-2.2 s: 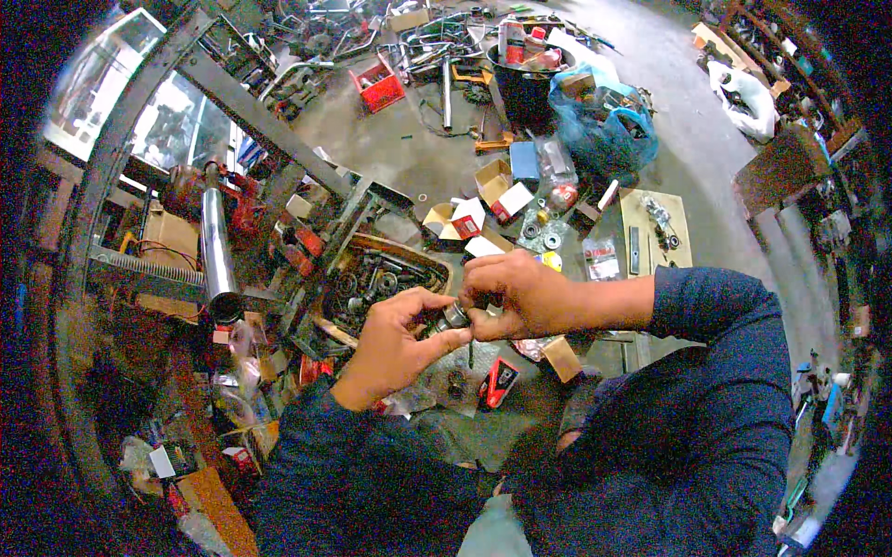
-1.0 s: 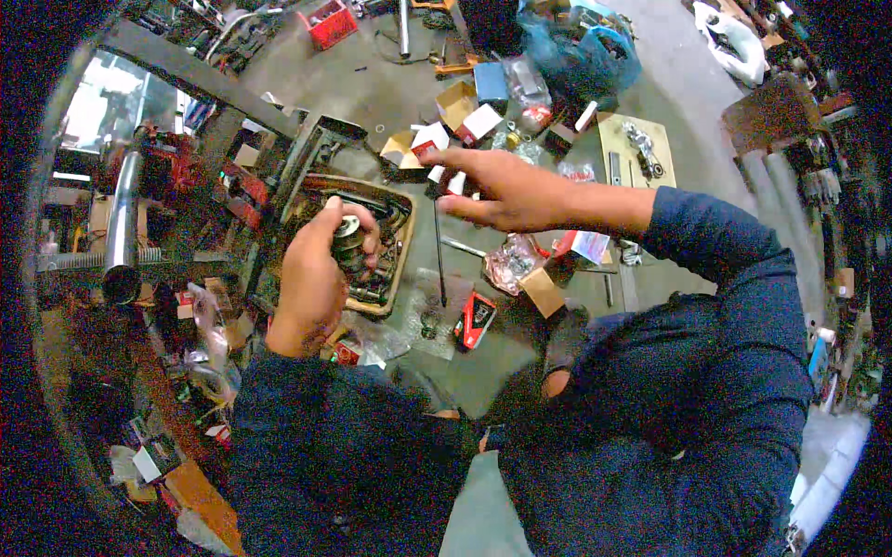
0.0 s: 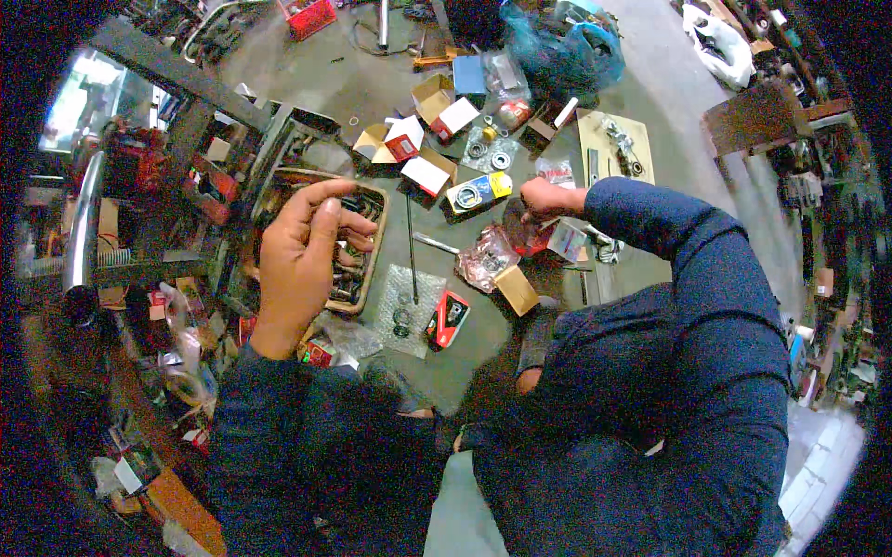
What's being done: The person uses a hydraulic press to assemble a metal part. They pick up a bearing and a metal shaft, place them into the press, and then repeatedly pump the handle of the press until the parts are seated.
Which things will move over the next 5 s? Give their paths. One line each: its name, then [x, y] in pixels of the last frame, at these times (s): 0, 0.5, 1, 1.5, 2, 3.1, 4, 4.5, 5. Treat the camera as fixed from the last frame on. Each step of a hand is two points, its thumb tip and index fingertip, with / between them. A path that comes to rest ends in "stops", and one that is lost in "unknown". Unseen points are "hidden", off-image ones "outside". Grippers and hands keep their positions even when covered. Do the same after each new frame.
dark metal camshaft with bearing: [497, 209] [528, 219] stops
red and blue parts box: [562, 240] [564, 244] [331, 162] [204, 203] [252, 188] [255, 151] [435, 210] stops
shiny metal camshaft with bearing: hidden hidden hidden hidden hidden hidden [339, 194] [311, 177] [302, 174]
clear plastic parts bag: hidden hidden hidden hidden hidden [317, 166] [334, 182] [299, 165] [238, 170]
red plastic wrapper: hidden hidden hidden hidden [274, 174] [326, 198] hidden hidden hidden
left hand: [335, 198]/[349, 186] [368, 206]/[374, 196] [269, 162]/[333, 172] [165, 170]/[226, 134] [216, 175]/[232, 161] [243, 171]/[233, 149] [308, 161]/[339, 157] [273, 160]/[284, 142] [236, 169]/[245, 161]
right hand: [522, 224]/[530, 202] [551, 240]/[556, 229] [435, 168]/[413, 119] [292, 153]/[246, 124] [325, 208]/[320, 190] [334, 141]/[316, 154] [340, 150]/[308, 106] [330, 120]/[322, 130] [298, 176]/[291, 159]

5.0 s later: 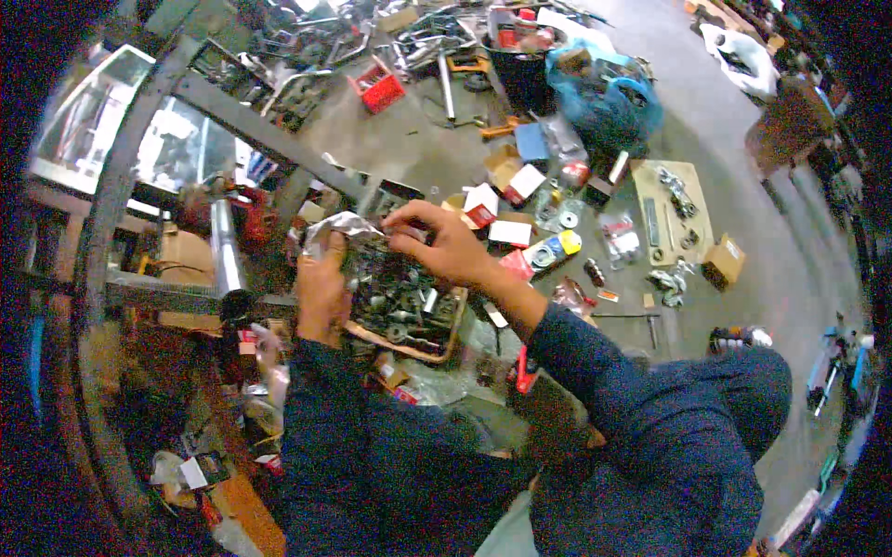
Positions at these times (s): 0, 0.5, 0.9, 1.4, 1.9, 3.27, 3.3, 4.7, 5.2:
shiny metal camshaft with bearing: [397, 236] [390, 234] [384, 232] [381, 235] hidden [391, 282] [391, 282] [444, 282] [613, 109]
clear plastic parts bag: [343, 230] [383, 263] [378, 219] [371, 221] [397, 195] [594, 62] [595, 60] [634, 46] [633, 46]
red plastic wrapper: hidden hidden hidden hidden [420, 223] [609, 59] [611, 56] hidden [656, 27]
left hand: [340, 229]/[346, 223] [375, 251]/[374, 243] [365, 236]/[354, 229] [341, 219]/[335, 233] [386, 218]/[414, 219] [377, 266]/[400, 277] [376, 268]/[398, 280] [470, 284]/[457, 288] [621, 123]/[623, 110]
right hand: [397, 238]/[390, 224] [396, 292]/[396, 293] [397, 260]/[389, 253] [403, 242]/[393, 231] [388, 218]/[405, 210] [593, 67]/[605, 71] [589, 69]/[602, 70] [643, 49]/[645, 51] [634, 41]/[629, 30]

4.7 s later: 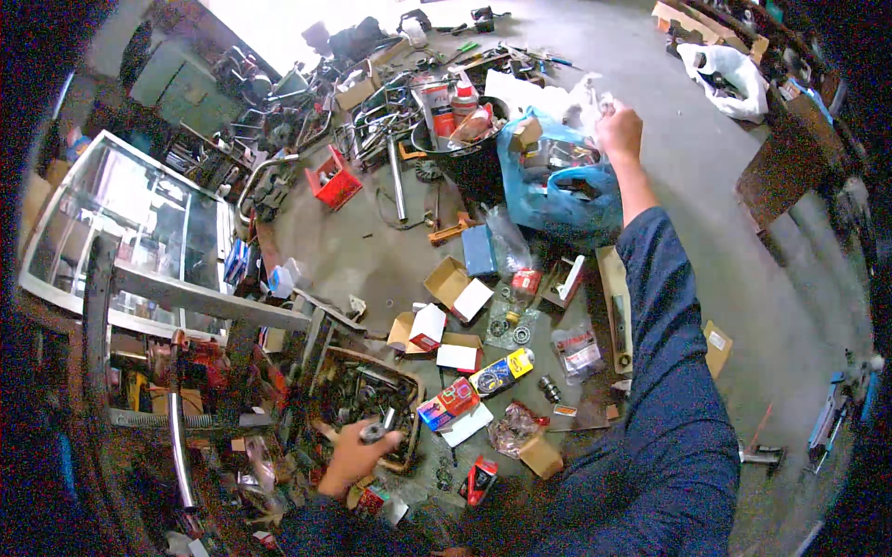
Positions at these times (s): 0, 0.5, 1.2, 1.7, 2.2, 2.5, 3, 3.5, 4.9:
shiny metal camshaft with bearing: [374, 433] [560, 209] [569, 269] [573, 298] [582, 280] [592, 295] [338, 391] [262, 380] hidden
clear plastic parts bag: [591, 106] [582, 117] [661, 171] [647, 135] [556, 227] hidden hidden hidden hidden
red plastic wrapper: hidden [609, 81] [609, 81] [662, 102] hidden hidden hidden hidden hidden
left hand: [396, 435]/[388, 436] [570, 227]/[574, 207] [583, 278]/[566, 233] [574, 306]/[554, 257] [593, 283]/[588, 257] [604, 306]/[603, 271] [349, 402]/[349, 394] [269, 385]/[277, 383] [281, 357]/[271, 341]
right hand: [601, 109]/[606, 109] [581, 111]/[575, 95] [664, 163]/[668, 163] [637, 148]/[637, 142] [571, 222]/[567, 213] [564, 215]/[565, 209] [524, 214]/[477, 166] [301, 363]/[290, 331] [362, 378]/[363, 364]

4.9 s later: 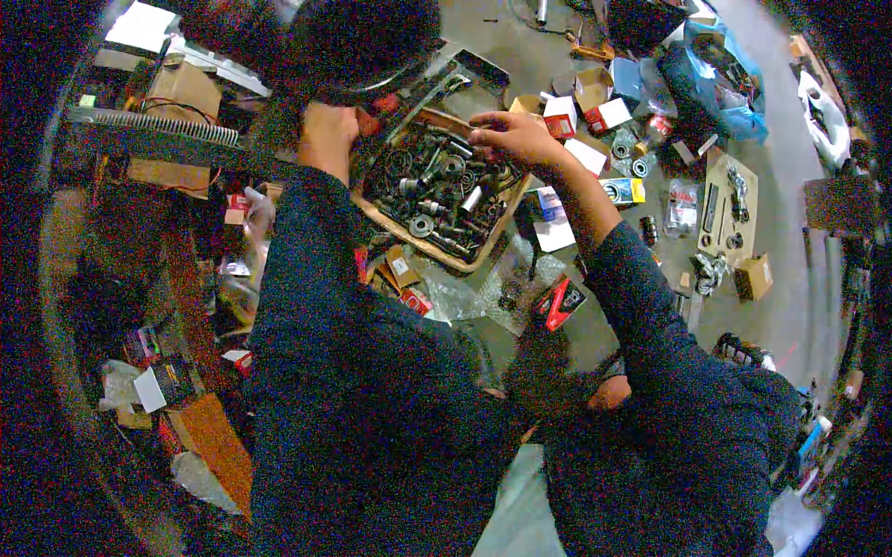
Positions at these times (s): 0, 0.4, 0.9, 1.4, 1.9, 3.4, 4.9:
shiny metal camshaft with bearing: hidden [340, 86] [336, 103] [356, 85] [320, 99] [360, 92] [360, 92]
red notched press plates: [376, 111] [376, 111] [345, 109] [376, 102] [338, 113] [364, 108] [364, 108]
left hand: [354, 92]/[348, 70] [352, 78]/[351, 88] [340, 104]/[331, 96] [358, 87]/[342, 81] [341, 95]/[323, 87] [373, 102]/[339, 73] [327, 114]/[329, 104]
right hand: [473, 136]/[471, 125] [392, 84]/[402, 71] [359, 113]/[358, 92] [385, 91]/[376, 82] [367, 102]/[362, 92] [449, 149]/[444, 144] [297, 64]/[316, 54]

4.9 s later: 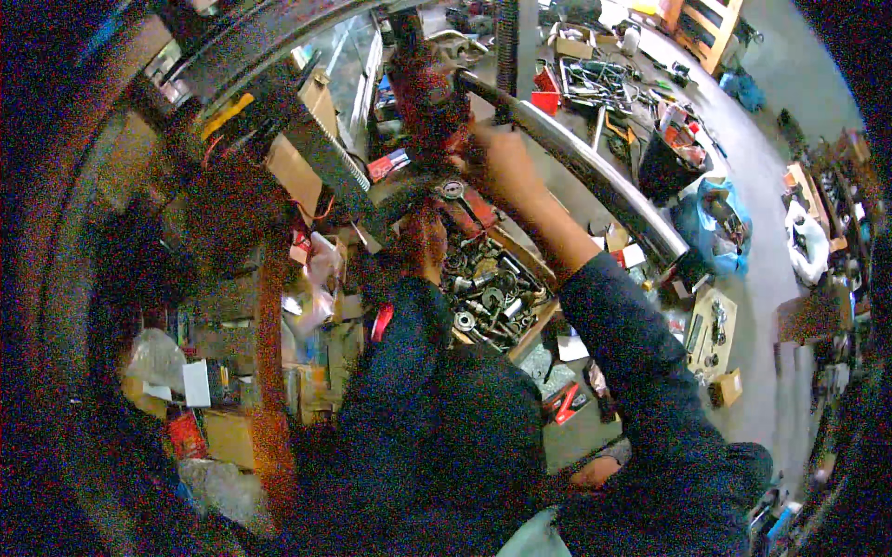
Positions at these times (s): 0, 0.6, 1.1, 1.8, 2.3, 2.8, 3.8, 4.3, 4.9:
shiny metal camshaft with bearing: [452, 191] [436, 173] [441, 174] [447, 185] [450, 182] [458, 181] [454, 183] stops
chrome press handle pipe: [602, 181] [602, 181] [617, 164] [564, 176] [549, 213] [544, 221] [540, 230] [541, 223] [572, 39]
left hand: [437, 201]/[438, 192] [450, 179]/[446, 178] [447, 176]/[448, 172] [453, 182]/[457, 174] stops
right hand: [455, 155]/[465, 153] [454, 150]/[458, 151] [619, 194]/[653, 156] [567, 230]/[575, 220] [547, 268]/[557, 241] [542, 278]/[552, 264] [555, 271]/[552, 264] [547, 279]/[540, 265] [600, 81]/[605, 61]

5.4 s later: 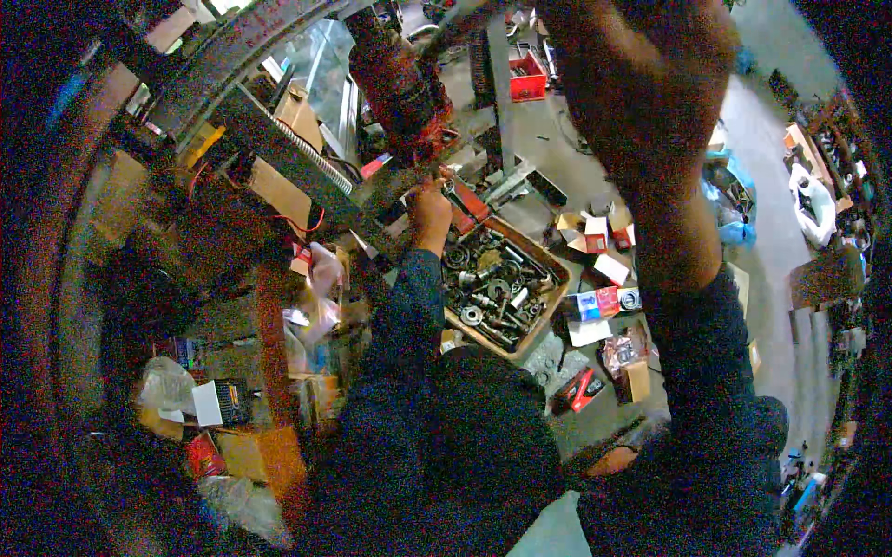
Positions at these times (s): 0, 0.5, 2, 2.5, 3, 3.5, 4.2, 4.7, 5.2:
shiny metal camshaft with bearing: [440, 181] [433, 178] [426, 203] [485, 288] [494, 236] [486, 273] [410, 196] [424, 183] [422, 184]
left hand: [433, 182]/[440, 170] [427, 186]/[429, 172] [443, 204]/[442, 199] [492, 288]/[485, 291] [486, 249]/[482, 235] [495, 279]/[496, 271] [427, 205]/[415, 206] [427, 185]/[426, 182] [430, 186]/[427, 177]
right hand: [522, 4]/outside [521, 105]/[527, 67] [517, 245]/[531, 216] [607, 319]/[598, 320] [595, 317]/[592, 316] [528, 292]/[541, 270] [462, 198]/[467, 187] [451, 208]/[453, 201] [434, 221]/[455, 197]

